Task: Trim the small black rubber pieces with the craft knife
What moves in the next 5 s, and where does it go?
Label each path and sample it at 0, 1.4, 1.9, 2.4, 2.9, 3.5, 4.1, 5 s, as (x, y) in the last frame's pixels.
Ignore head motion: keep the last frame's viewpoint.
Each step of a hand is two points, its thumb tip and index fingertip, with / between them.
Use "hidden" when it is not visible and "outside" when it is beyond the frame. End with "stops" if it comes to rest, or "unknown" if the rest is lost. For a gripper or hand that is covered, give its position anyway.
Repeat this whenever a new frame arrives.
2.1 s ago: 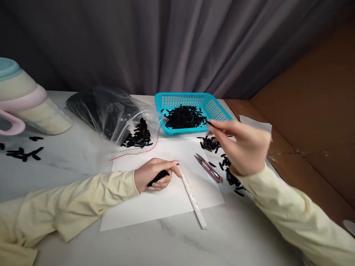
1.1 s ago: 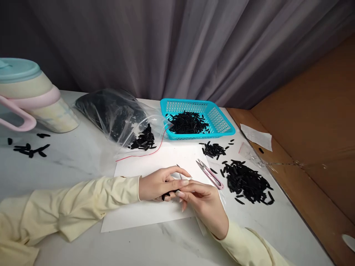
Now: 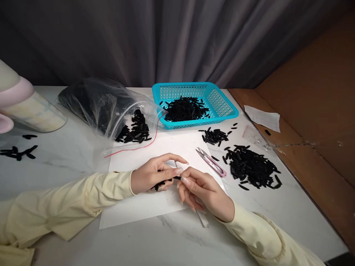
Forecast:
bunch of small black rubber pieces: (159, 185) (159, 184) (160, 184) (159, 185) (160, 183) (159, 175) (159, 187) (158, 187)
small black rubber piece: (177, 178) (184, 172) (183, 173) (184, 173) (198, 164) hidden hidden hidden
small black rubber piece: hidden hidden hidden hidden hidden hidden (172, 188) (176, 180)
left hand: (183, 169)/(186, 165) (181, 169)/(177, 175) (180, 169)/(178, 177) (180, 171)/(177, 178) (182, 170)/(180, 173) (177, 154)/(180, 163) (183, 168)/(186, 169) (182, 171)/(185, 169)
right hand: (182, 176)/(183, 186) (188, 171)/(188, 183) (188, 171)/(187, 183) (189, 171)/(187, 183) (210, 165)/(208, 175) (195, 177)/(199, 173) (174, 191)/(181, 195) (178, 183)/(181, 187)

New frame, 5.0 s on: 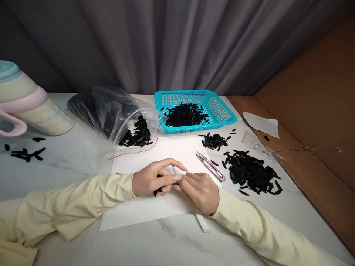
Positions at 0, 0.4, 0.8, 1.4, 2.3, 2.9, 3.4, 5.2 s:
bunch of small black rubber pieces: (158, 190) (159, 187) (159, 179) (158, 196) (158, 190) (157, 191) (157, 191) (155, 184)
small black rubber piece: (176, 183) (175, 181) (183, 169) (183, 180) (179, 182) (178, 183) (179, 183) hidden
left hand: (182, 174)/(185, 172) (181, 171)/(184, 170) (178, 161)/(180, 164) (181, 176)/(169, 190) (179, 172)/(165, 189) (178, 172)/(166, 191) (177, 174)/(166, 192) (173, 153)/(172, 175)
right hand: (178, 187)/(181, 191) (179, 184)/(174, 179) (185, 172)/(179, 166) (180, 183)/(192, 188) (181, 185)/(177, 189) (182, 187)/(175, 187) (182, 187)/(176, 186) (164, 181)/(159, 183)

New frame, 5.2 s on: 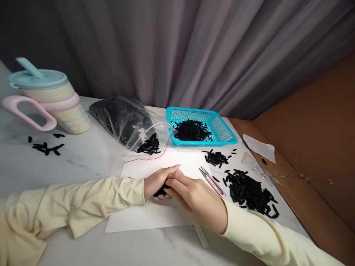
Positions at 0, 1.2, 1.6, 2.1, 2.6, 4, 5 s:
small black rubber piece: hidden (182, 191) (182, 191) (182, 190) (184, 190) (185, 191) (187, 185)
left hand: (181, 164)/(179, 184) (188, 183)/(190, 180) (186, 183)/(190, 179) (186, 182)/(189, 180) (188, 184)/(190, 181) (183, 188)/(189, 180) (187, 181)/(185, 178)
right hand: (172, 189)/(166, 190) (189, 186)/(186, 195) (188, 189)/(185, 196) (189, 189)/(186, 196) (190, 190)/(187, 197) (189, 193)/(186, 192) (190, 186)/(188, 182)

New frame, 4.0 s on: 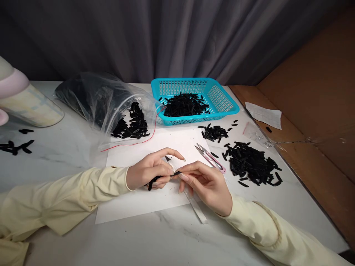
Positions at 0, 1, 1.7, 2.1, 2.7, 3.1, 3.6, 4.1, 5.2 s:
bunch of small black rubber pieces: (154, 180) (155, 180) (156, 181) (158, 172) (154, 188) (158, 178) (158, 179) (158, 181) (156, 186)
small black rubber piece: (177, 173) (180, 166) (182, 163) (182, 167) (183, 173) (182, 177) (181, 177) (179, 178) (180, 184)
left hand: (175, 170)/(183, 161) (179, 162)/(178, 159) (182, 165)/(175, 162) (180, 171)/(177, 173) (181, 172)/(181, 181) (180, 181)/(185, 185) (177, 180)/(184, 184) (176, 181)/(182, 184) (176, 184)/(182, 188)
right hand: (182, 175)/(179, 174) (183, 168)/(181, 163) (183, 166)/(180, 159) (186, 168)/(181, 162) (185, 178)/(184, 171) (184, 180)/(189, 182) (185, 180)/(188, 184) (187, 177)/(186, 185) (185, 179)/(191, 185)

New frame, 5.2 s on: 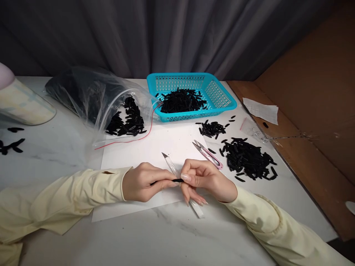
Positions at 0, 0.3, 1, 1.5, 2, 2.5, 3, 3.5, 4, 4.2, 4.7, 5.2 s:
small black rubber piece: (177, 180) (178, 179) (179, 178) (178, 174) (178, 174) (178, 172) (178, 172) (176, 169) hidden hidden hidden hidden
left hand: (173, 181)/(179, 184) (175, 182)/(181, 182) (174, 181)/(183, 181) (172, 175)/(180, 176) (168, 176)/(185, 169) (166, 175)/(186, 166) (169, 176)/(189, 166) (169, 171)/(182, 158) (163, 135)/(154, 149) (161, 136)/(153, 148) (168, 139)/(153, 156) (180, 173)/(170, 186)
right hand: (182, 175)/(188, 181) (182, 173)/(188, 181) (183, 170)/(187, 178) (185, 172)/(188, 176) (185, 174)/(193, 179) (181, 174)/(186, 174) (181, 175)/(187, 174) (183, 165)/(189, 168) (178, 122)/(179, 127) (147, 187)/(152, 184) (172, 178)/(157, 177) (173, 180)/(184, 180)

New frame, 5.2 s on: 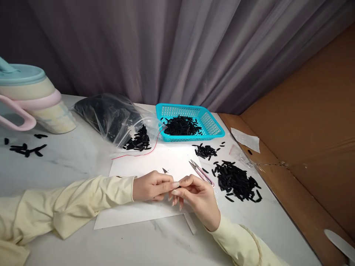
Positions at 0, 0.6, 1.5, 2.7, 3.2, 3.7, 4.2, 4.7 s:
left hand: (180, 184)/(170, 196) (176, 176)/(164, 195) (176, 176)/(159, 195) (177, 178)/(169, 197) (176, 179)/(176, 200) (177, 180)/(171, 198) (174, 179)/(166, 202) (173, 179)/(167, 206)
right hand: (173, 190)/(182, 192) (178, 188)/(176, 192) (178, 189)/(175, 190) (176, 190)/(171, 172) (177, 189)/(169, 172) (177, 188)/(171, 176) (180, 186)/(172, 184) (180, 189)/(172, 189)

